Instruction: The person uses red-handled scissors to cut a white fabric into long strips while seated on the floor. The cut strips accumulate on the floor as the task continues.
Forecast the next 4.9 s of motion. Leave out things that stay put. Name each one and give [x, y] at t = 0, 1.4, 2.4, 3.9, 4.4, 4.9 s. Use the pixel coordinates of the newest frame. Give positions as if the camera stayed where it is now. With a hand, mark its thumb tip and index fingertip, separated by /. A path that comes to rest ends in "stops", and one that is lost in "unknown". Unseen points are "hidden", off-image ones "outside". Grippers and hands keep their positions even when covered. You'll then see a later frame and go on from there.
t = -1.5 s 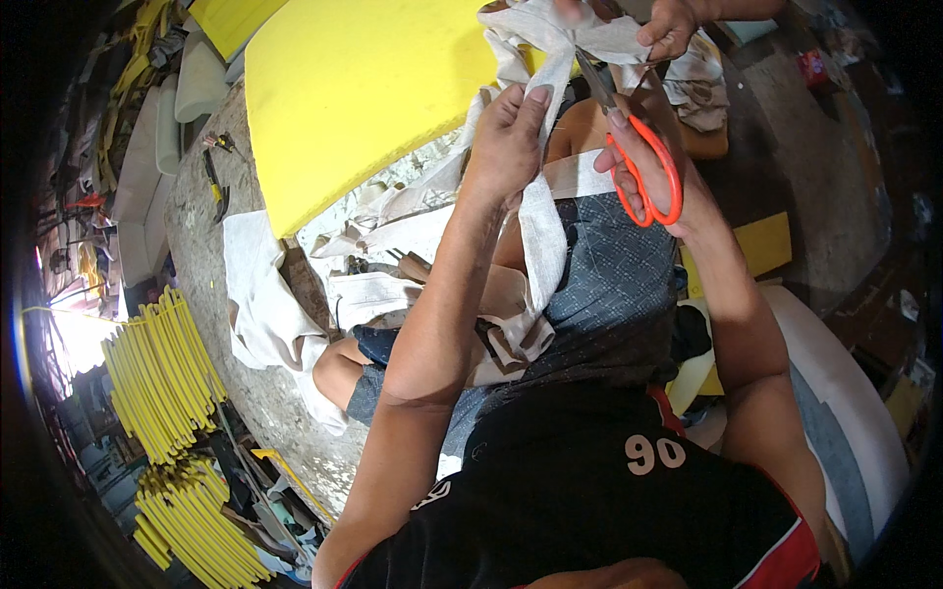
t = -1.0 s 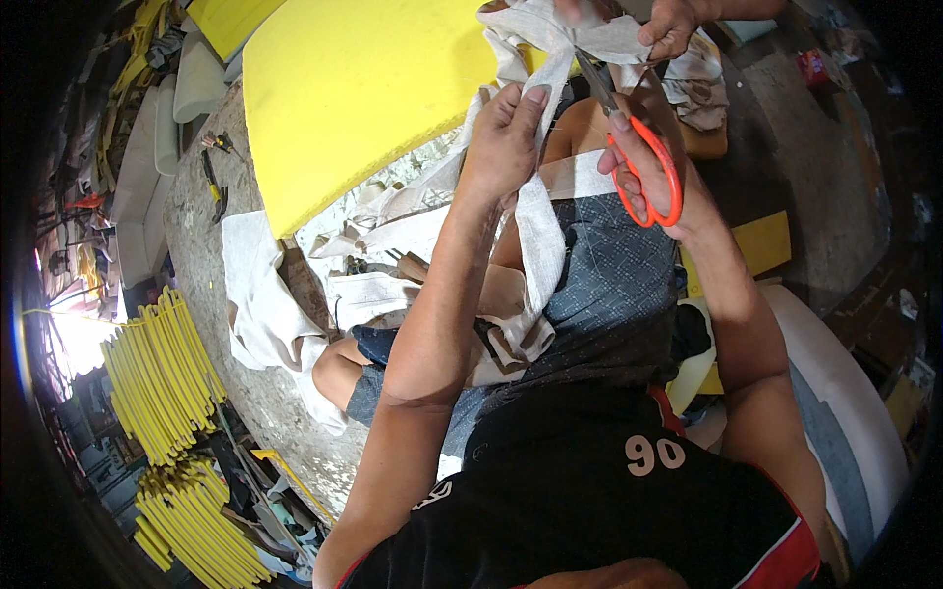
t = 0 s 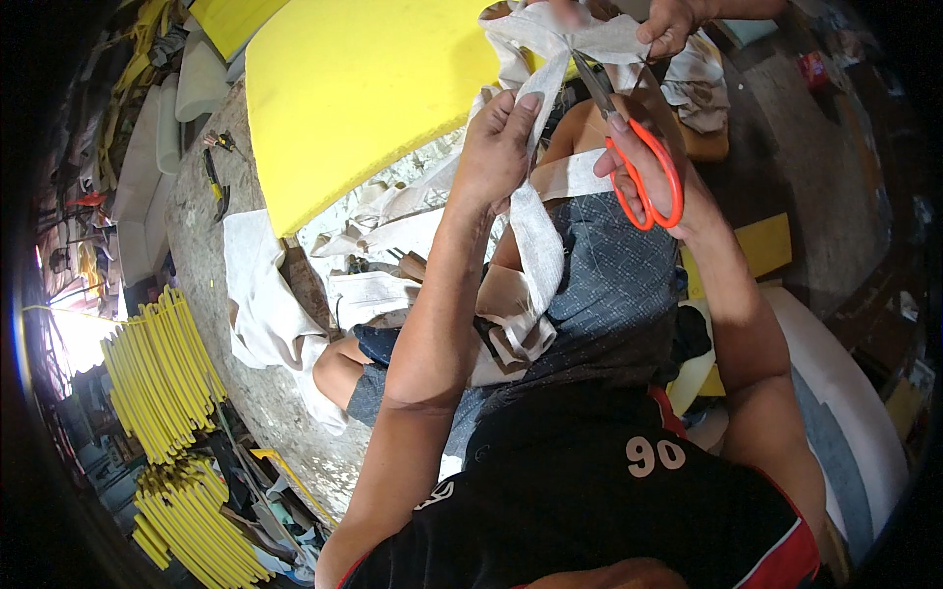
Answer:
red-handled scissors: [628, 144] [625, 139] [626, 139] [643, 145] [657, 161] [647, 149]
left hand: [534, 98]/[547, 115] [522, 98]/[533, 113] [523, 98]/[534, 107] [530, 119]/[543, 136] [531, 125]/[545, 138] [533, 119]/[536, 146]
right hand: [616, 115]/[610, 166] [607, 115]/[609, 155] [610, 111]/[613, 160] [626, 119]/[623, 158] [645, 134]/[641, 194] [632, 118]/[628, 168]

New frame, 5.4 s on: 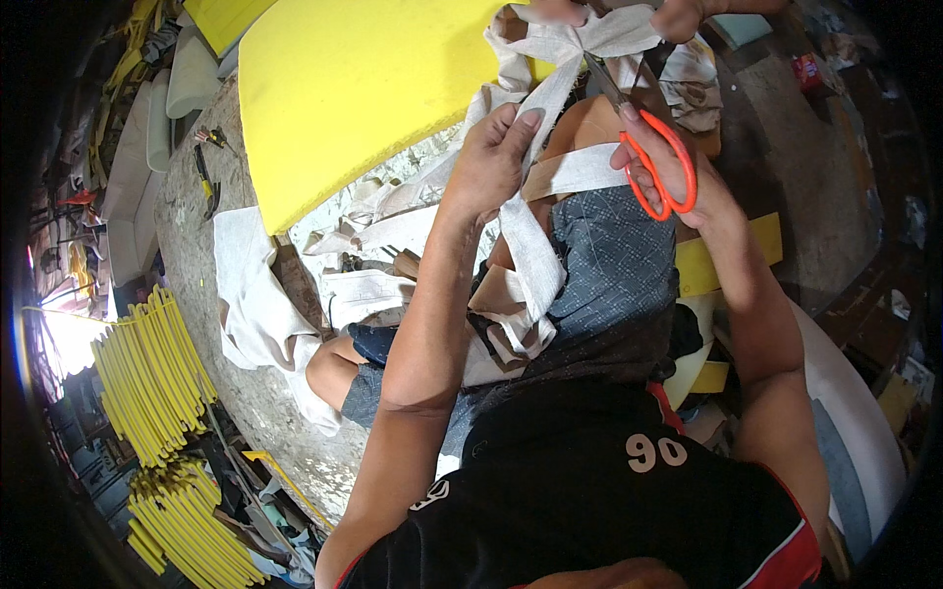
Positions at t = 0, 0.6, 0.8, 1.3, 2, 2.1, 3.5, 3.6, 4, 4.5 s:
red-handled scissors: [642, 135] [644, 139] [652, 148] [638, 126] [638, 124] [639, 124] [620, 117] [621, 117] [630, 118] [646, 125]
white fabric cut into strips: [544, 106] [539, 106] [524, 110] [526, 108] [528, 106] [529, 106] [503, 112] [505, 112] [518, 110] [526, 111]
left hand: [540, 113]/[545, 136] [526, 115]/[538, 127] [515, 119]/[528, 131] [519, 118]/[532, 130] [517, 116]/[530, 128] [517, 116]/[531, 128] [491, 126]/[509, 134] [495, 125]/[512, 132] [509, 121]/[525, 130] [513, 123]/[529, 131]
right hand: [626, 108]/[623, 139] [634, 106]/[631, 165] [641, 118]/[635, 176] [621, 97]/[621, 142] [618, 103]/[630, 154] [619, 104]/[629, 152] [597, 88]/[605, 146] [601, 86]/[604, 146] [611, 88]/[613, 144] [626, 107]/[634, 151]

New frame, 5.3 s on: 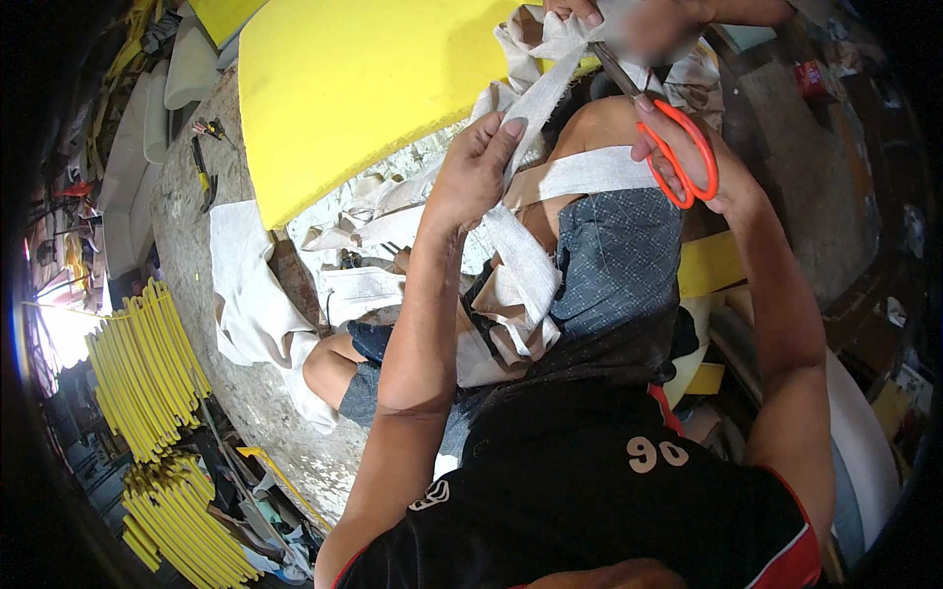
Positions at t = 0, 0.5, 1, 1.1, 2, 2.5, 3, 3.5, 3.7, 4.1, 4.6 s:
white fabric cut into strips: [532, 110] [533, 111] [534, 112] [535, 111] [523, 129] [532, 135] [531, 127] stops
left hand: [520, 122]/[535, 131] [522, 124]/[536, 132] [524, 124]/[535, 139] [526, 123]/[537, 137] [506, 149]/[516, 162] [511, 153]/[513, 179] [514, 147]/[520, 169] [518, 146]/[523, 167] [519, 146]/[523, 169] [518, 147]/[521, 170] [517, 145]/[525, 163]
right hand: [642, 98]/[645, 153] [639, 94]/[643, 151] [638, 94]/[642, 150] [638, 94]/[642, 150] [651, 111]/[655, 166] [656, 112]/[662, 168] [654, 107]/[660, 165] [647, 100]/[656, 158] [646, 99]/[654, 155] [644, 100]/[653, 155] [638, 104]/[650, 155]

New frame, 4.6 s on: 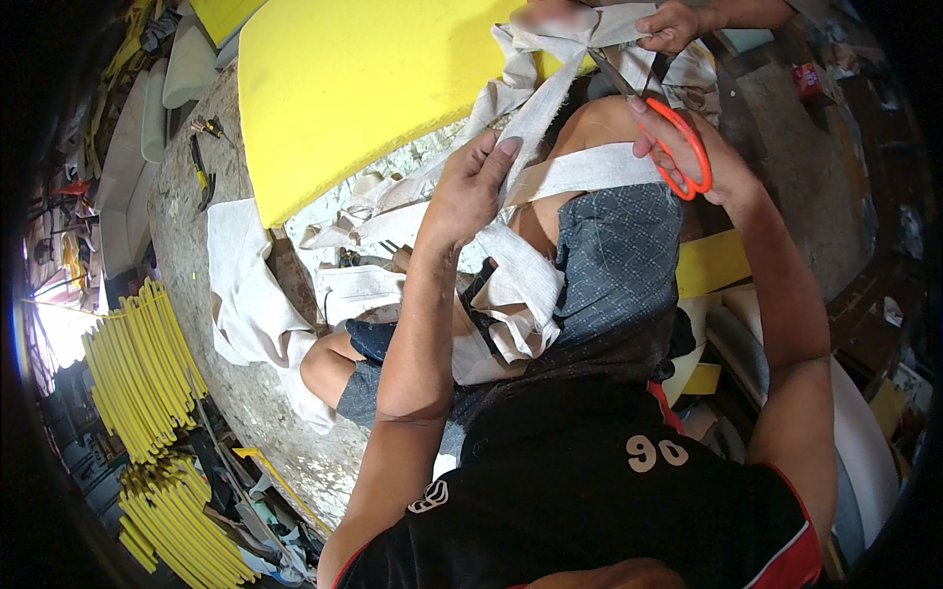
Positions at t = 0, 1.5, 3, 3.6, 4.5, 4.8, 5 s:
red-handled scissors: [656, 121] [646, 115] [630, 124] [661, 141] [668, 161] stops
white fabric cut into strips: [529, 125] [510, 133] [476, 163] [492, 167] [504, 178] stops
left hand: [515, 143]/[523, 161] [492, 152]/[495, 176] [446, 205]/[462, 213] [458, 207]/[469, 221] [465, 219]/[476, 236] stops
right hand: [635, 102]/[647, 153] [628, 93]/[641, 146] [611, 103]/[628, 159] [648, 121]/[660, 181] [656, 141]/[660, 196] [658, 148]/[664, 202] [662, 151]/[664, 202]

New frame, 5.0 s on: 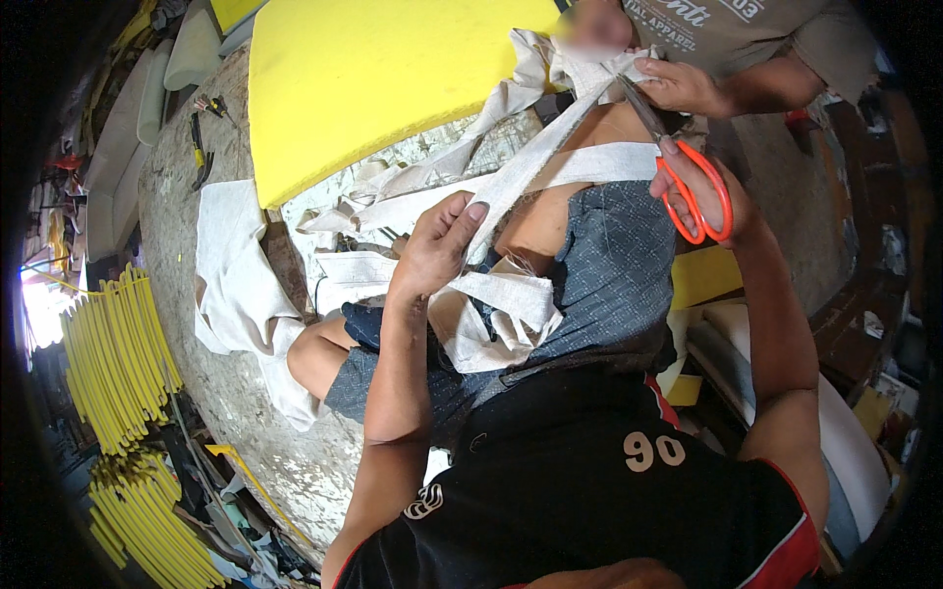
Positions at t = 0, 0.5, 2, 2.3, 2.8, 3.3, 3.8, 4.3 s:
red-handled scissors: [676, 161] [680, 165] [671, 152] [675, 155] [666, 144] [666, 147] [664, 139] [662, 137]
right hand: [670, 145]/[667, 195] [672, 151]/[672, 200] [662, 132]/[660, 181] [661, 138]/[658, 186] [654, 120]/[652, 172] [657, 124]/[652, 175] [654, 114]/[650, 167] [651, 119]/[654, 167]

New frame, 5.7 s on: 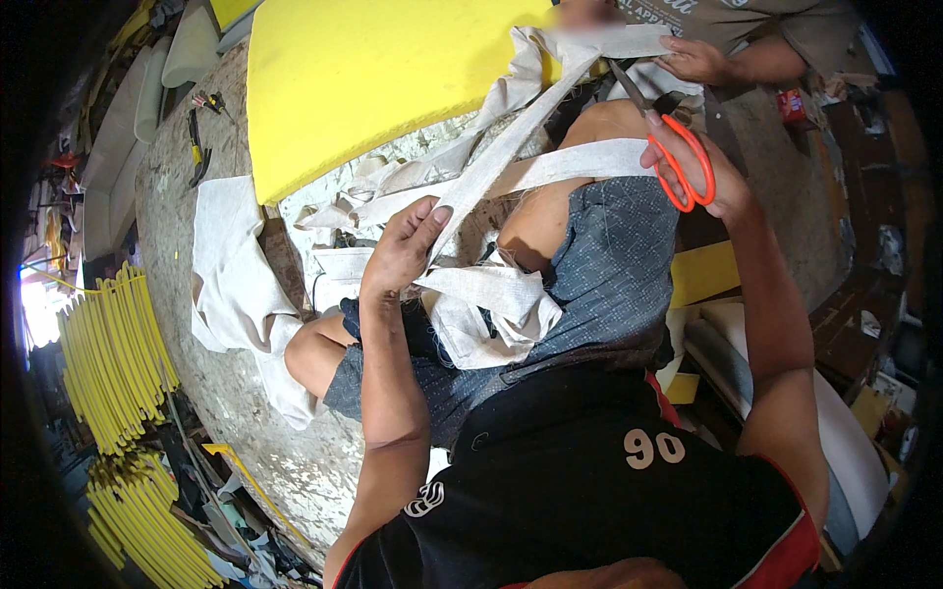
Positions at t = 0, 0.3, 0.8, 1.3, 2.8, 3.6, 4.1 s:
left hand: [448, 207]/[454, 225] [450, 207]/[455, 226] [452, 206]/[456, 226] [439, 210]/[445, 227] [440, 209]/[446, 228] [425, 212]/[431, 225] [428, 213]/[432, 233]
right hand: [652, 114]/[655, 164] [647, 107]/[649, 157] [643, 105]/[648, 153] [647, 112]/[650, 161] [638, 98]/[643, 151] [647, 119]/[650, 166] [636, 105]/[643, 157]

